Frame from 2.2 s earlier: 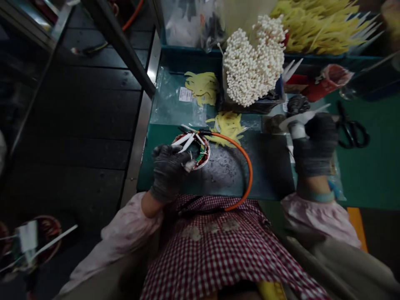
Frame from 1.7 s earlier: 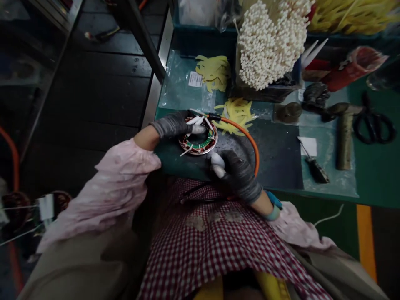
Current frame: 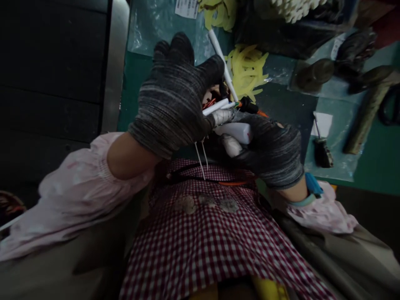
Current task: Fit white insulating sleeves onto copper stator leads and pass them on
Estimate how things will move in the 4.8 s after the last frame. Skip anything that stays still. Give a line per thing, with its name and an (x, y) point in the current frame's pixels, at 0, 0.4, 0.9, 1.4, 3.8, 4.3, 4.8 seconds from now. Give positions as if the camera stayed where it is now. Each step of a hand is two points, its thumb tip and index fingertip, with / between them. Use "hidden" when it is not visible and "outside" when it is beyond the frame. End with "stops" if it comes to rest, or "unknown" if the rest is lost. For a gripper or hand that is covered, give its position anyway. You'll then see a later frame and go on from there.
copper stator with orange cable: (211, 104) (221, 107) (218, 102) (196, 110) (203, 112) (212, 113) (198, 108)
small white glue bottle: hidden (247, 124) (239, 139) (205, 143) hidden (334, 67) (334, 67)
left hand: (229, 120)/(219, 69) (239, 103)/(229, 63) (231, 110)/(212, 72) (204, 117)/(191, 80) (224, 77)/(210, 71) (211, 128)/(209, 77) (204, 114)/(197, 80)

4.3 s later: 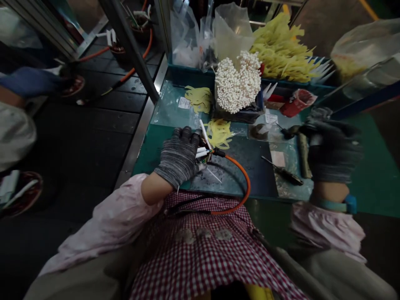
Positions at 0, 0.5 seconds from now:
copper stator with orange cable: (200, 156) (191, 152)
left hand: (201, 165)/(196, 136) (195, 156)/(190, 137)
right hand: (310, 132)/(305, 123) (227, 166)/(221, 155)

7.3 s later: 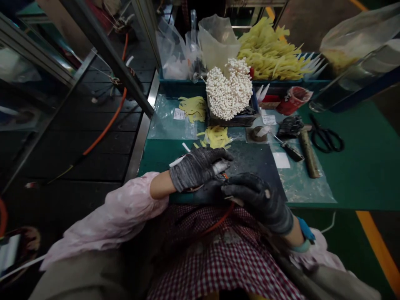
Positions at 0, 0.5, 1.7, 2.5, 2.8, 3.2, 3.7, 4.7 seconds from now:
copper stator with orange cable: (203, 171) (186, 173) (189, 172) (192, 172) (192, 174) (193, 174) (192, 173) (187, 179)
curved yellow insulating strip: hidden hidden hidden (220, 160) (210, 162) (216, 159) (222, 162) hidden
left hand: (227, 163)/(231, 159) (217, 185)/(221, 161) (210, 150)/(212, 148) (210, 174)/(213, 171) (212, 175)/(211, 170) (201, 170)/(204, 166) (194, 173)/(198, 163) (188, 181)/(180, 167)
right hand: (228, 190)/(219, 189) (231, 162)/(228, 162) (212, 179)/(212, 178) (222, 156)/(214, 157) (216, 157)/(211, 160) (214, 157)/(210, 158) (223, 161)/(215, 158) (187, 195)/(182, 194)

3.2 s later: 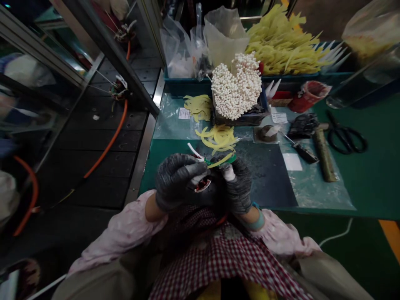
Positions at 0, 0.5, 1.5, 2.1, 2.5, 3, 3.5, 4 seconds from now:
copper stator with orange cable: (197, 176) (196, 175) (191, 180) (197, 183) (205, 181) (208, 180) stops
left hand: (205, 173)/(208, 168) (199, 175)/(202, 165) (192, 182)/(185, 167) (197, 200)/(187, 168) (201, 197)/(192, 170) (199, 196)/(194, 168) (201, 197)/(195, 171) (210, 196)/(200, 168)
right hand: (219, 159)/(215, 159) (228, 164)/(220, 160) (191, 196)/(186, 194) (206, 192)/(198, 180) (203, 193)/(204, 165) (211, 195)/(206, 184) (209, 193)/(205, 176) (215, 192)/(215, 167)

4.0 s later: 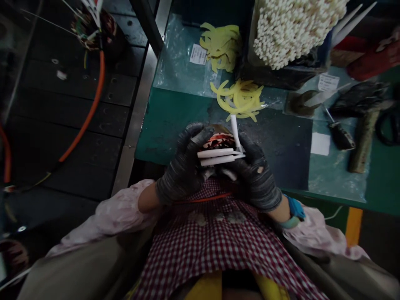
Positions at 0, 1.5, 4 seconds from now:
black-handled awl: (341, 136) (341, 136) (278, 171)
left hand: (218, 167)/(214, 131) (215, 163)/(212, 123) (217, 161)/(211, 124)
right hand: (223, 163)/(229, 135) (233, 161)/(227, 150) (284, 181)/(260, 168)

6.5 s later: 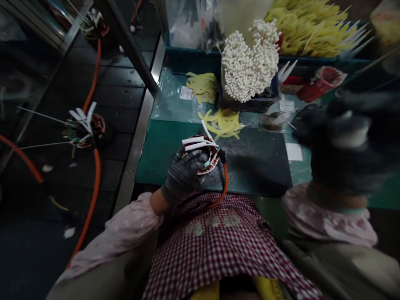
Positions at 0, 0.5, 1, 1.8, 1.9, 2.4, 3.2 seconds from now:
right hand: (332, 105)/(311, 81) (233, 199)/(227, 196) unknown

